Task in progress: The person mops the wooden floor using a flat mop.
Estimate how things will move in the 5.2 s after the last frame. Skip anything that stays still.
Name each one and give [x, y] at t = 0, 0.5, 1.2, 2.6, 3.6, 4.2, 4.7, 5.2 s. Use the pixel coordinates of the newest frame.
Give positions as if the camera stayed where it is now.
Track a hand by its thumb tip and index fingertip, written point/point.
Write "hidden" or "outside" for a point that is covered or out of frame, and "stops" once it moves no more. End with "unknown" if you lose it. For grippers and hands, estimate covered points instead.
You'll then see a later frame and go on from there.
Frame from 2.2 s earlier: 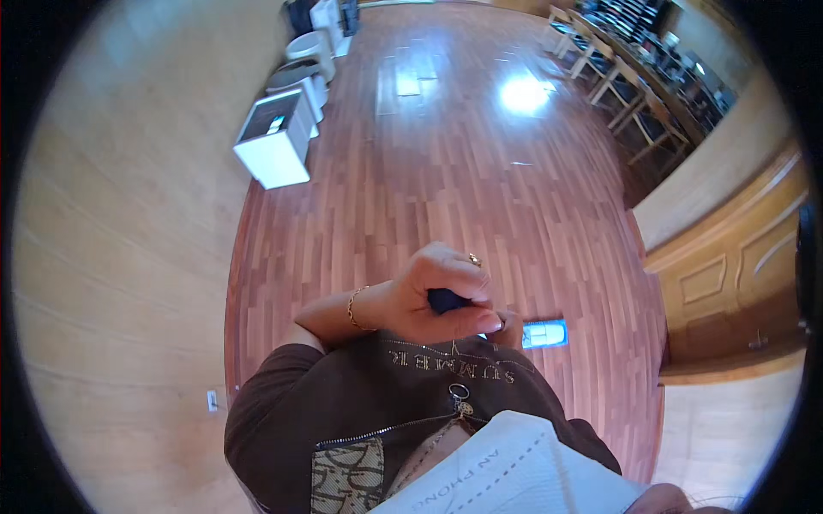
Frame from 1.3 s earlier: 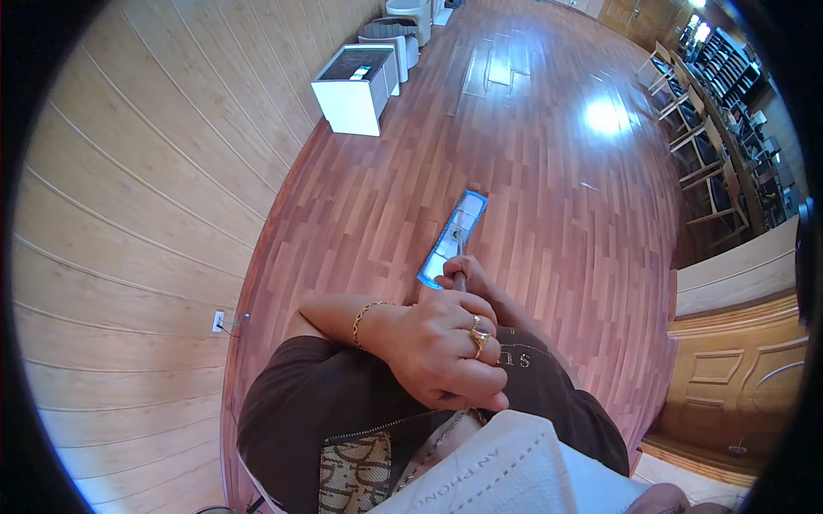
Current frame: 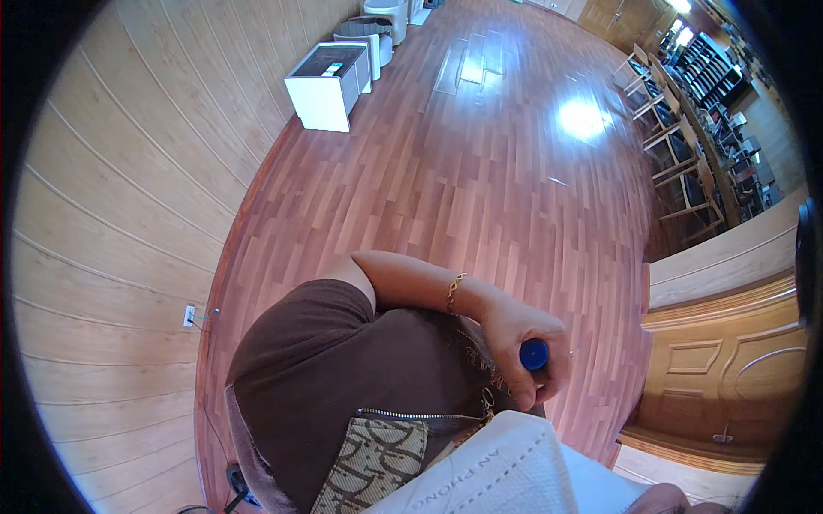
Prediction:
blue flat mop with metal handle: [534, 355] [522, 357] [457, 249] [353, 216] [260, 340] [291, 392] [300, 352] [355, 299]
left hand: [517, 414]/[526, 402] [502, 425]/[492, 389] [544, 344]/[546, 320] [407, 234]/[398, 237] [295, 327]/[289, 324] [317, 369]/[313, 372] [335, 332]/[329, 334] [416, 307]/[412, 305]
right hand: [478, 291]/[481, 293] [475, 293]/[476, 293] [519, 294]/[518, 287] [446, 257]/[456, 252] [325, 344]/[319, 333] [344, 341]/[343, 338] [397, 315]/[396, 312] [518, 407]/[505, 379]

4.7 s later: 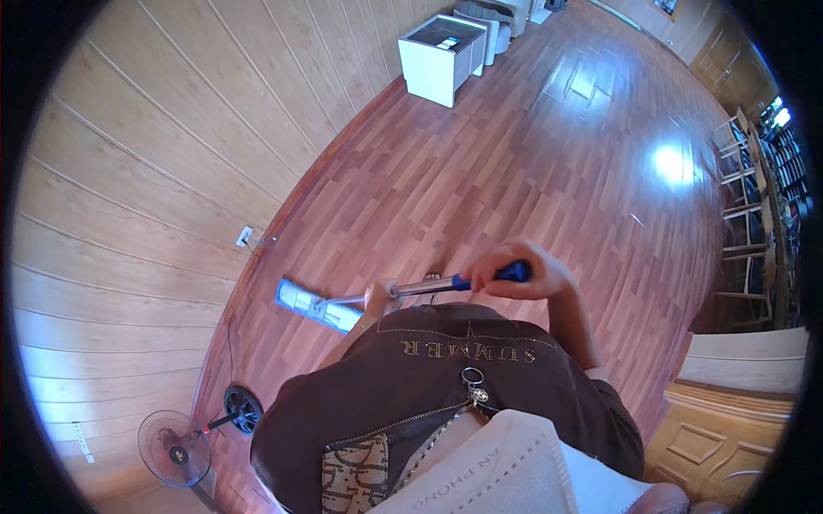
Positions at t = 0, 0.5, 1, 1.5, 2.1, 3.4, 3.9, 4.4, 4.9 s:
blue flat mop with metal handle: [360, 298] [440, 265] [480, 265] [410, 185] [374, 147] [451, 170] [476, 108] [502, 90] [497, 89]
left hand: [393, 291]/[386, 291] [484, 293]/[481, 290] [515, 315]/[510, 309] [447, 228]/[448, 227] [400, 186]/[399, 185] [470, 256]/[472, 253] [482, 169]/[492, 163] [483, 117]/[488, 94] [465, 80]/[461, 71]
right hand: [489, 292]/[488, 288] [575, 412]/[572, 382] [593, 438]/[590, 421] [513, 251]/[514, 255] [415, 191]/[426, 194] [346, 271]/[382, 258] [449, 158]/[466, 161] [471, 119]/[479, 116] [463, 122]/[469, 115]

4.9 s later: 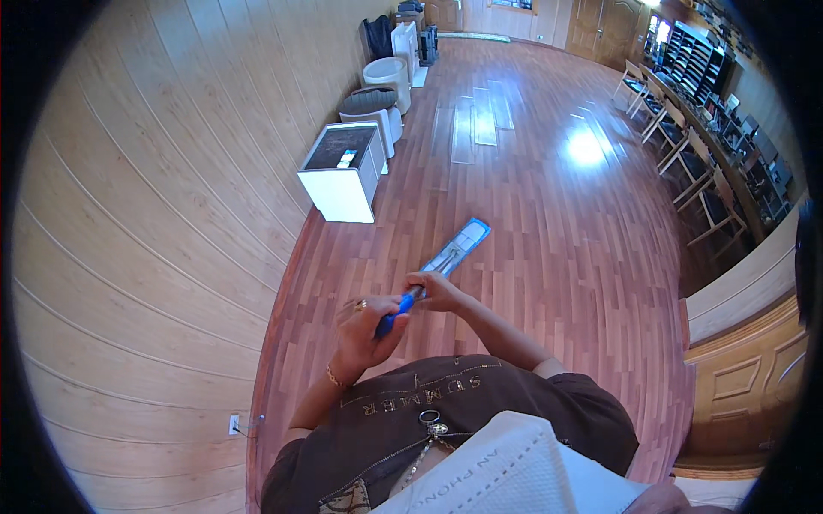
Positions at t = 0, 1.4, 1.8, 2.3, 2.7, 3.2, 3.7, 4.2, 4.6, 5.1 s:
blue flat mop with metal handle: [433, 272] [507, 433] outside outside outside outside [363, 485] [305, 400] [312, 401] [306, 497]
left hand: [404, 317]/[396, 309] [429, 467]/[430, 456] outside outside outside outside [248, 511]/[242, 500] [218, 473]/[210, 454] [221, 482]/[212, 459] outside
right hand: [406, 307]/[410, 293] [499, 410]/[505, 409] [507, 485]/[512, 484] outside outside outside [397, 456]/[404, 456] [348, 383]/[352, 388] [353, 388]/[360, 393] [356, 475]/[367, 482]

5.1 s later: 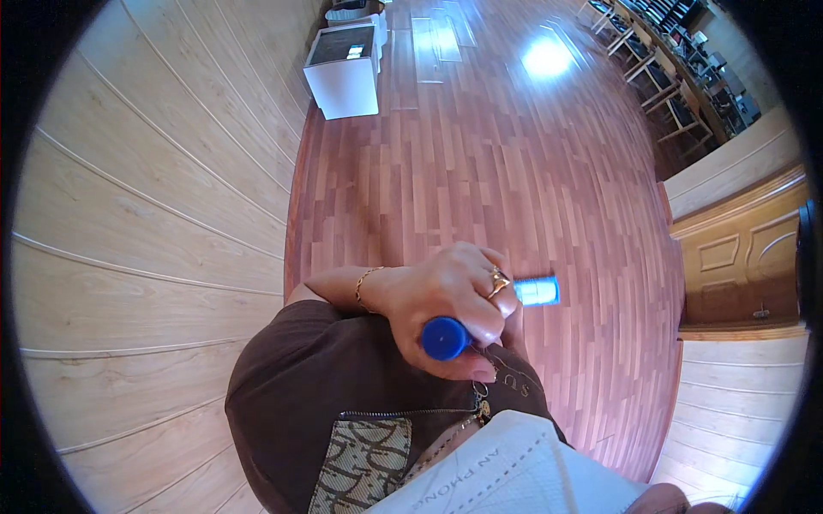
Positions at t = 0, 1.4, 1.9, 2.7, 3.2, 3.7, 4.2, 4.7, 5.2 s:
blue flat mop with metal handle: [489, 298] [483, 391] [407, 336] [243, 282] [262, 264] [332, 266] [325, 286] [288, 163] [278, 4]
left hand: [484, 371]/[457, 330] [489, 411]/[472, 395] [297, 409]/[287, 396] [194, 427]/[176, 396] [196, 387]/[180, 364] [224, 345]/[214, 333] [161, 265]/[172, 254] [224, 40]/[229, 42] outside
right hand: [482, 300]/[493, 306] [478, 382]/[486, 383] [416, 321]/[423, 317] [282, 302]/[282, 294] [299, 276]/[295, 274] [355, 270]/[362, 269] [324, 285]/[327, 281] [312, 213]/[315, 221] [302, 107]/[310, 105]

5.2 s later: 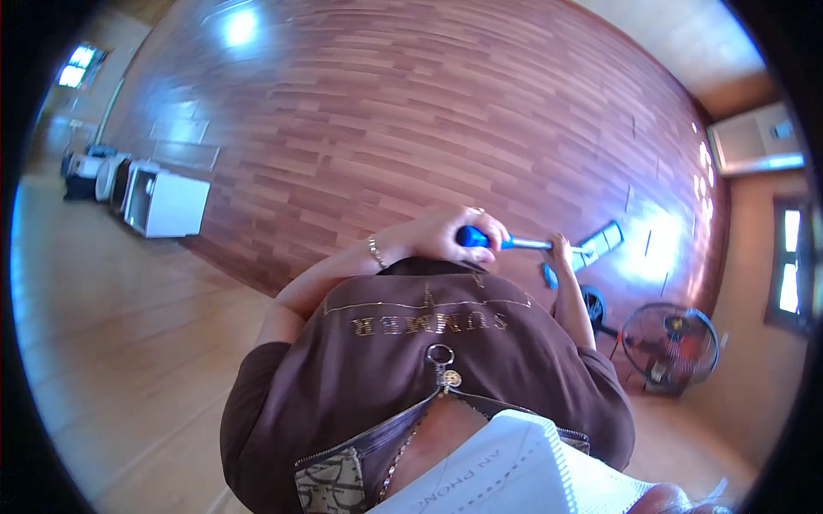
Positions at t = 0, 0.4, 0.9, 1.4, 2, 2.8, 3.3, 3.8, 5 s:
blue flat mop with metal handle: [553, 245] [590, 249] [606, 262] [622, 268] [624, 262] [616, 259] [603, 268] [598, 243] [600, 235]
left hand: [491, 263]/[495, 254] [589, 278]/[588, 273] [645, 308]/[640, 307] [665, 291]/[662, 288] [624, 253]/[620, 252] [593, 241]/[591, 248] [578, 247]/[576, 254] [586, 228]/[582, 234] [601, 236]/[599, 234]
right hand: [541, 249]/[547, 243] [572, 239]/[575, 238] [579, 251]/[584, 247] [628, 262]/[622, 255] [681, 288]/[675, 279] [676, 268]/[676, 260] [659, 252]/[659, 249] [661, 256]/[660, 253] [659, 295]/[656, 285]

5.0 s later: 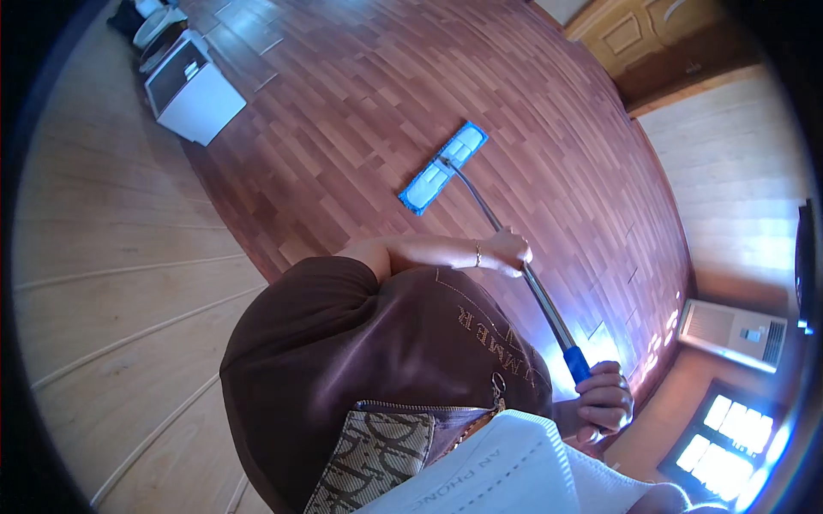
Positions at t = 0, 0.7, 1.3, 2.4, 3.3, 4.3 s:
blue flat mop with metal handle: [494, 221] [485, 218] [414, 242] [415, 147] [446, 196] [503, 209]
left hand: [514, 270]/[511, 265] [494, 215]/[488, 218] [424, 212]/[414, 221] [446, 164]/[428, 136] [534, 286]/[545, 269] [543, 299]/[546, 293]
right hand: [579, 445]/[586, 411] [644, 352]/[643, 331] [575, 259]/[565, 253] [483, 210]/[490, 212] [456, 242]/[448, 228] [462, 204]/[469, 199]

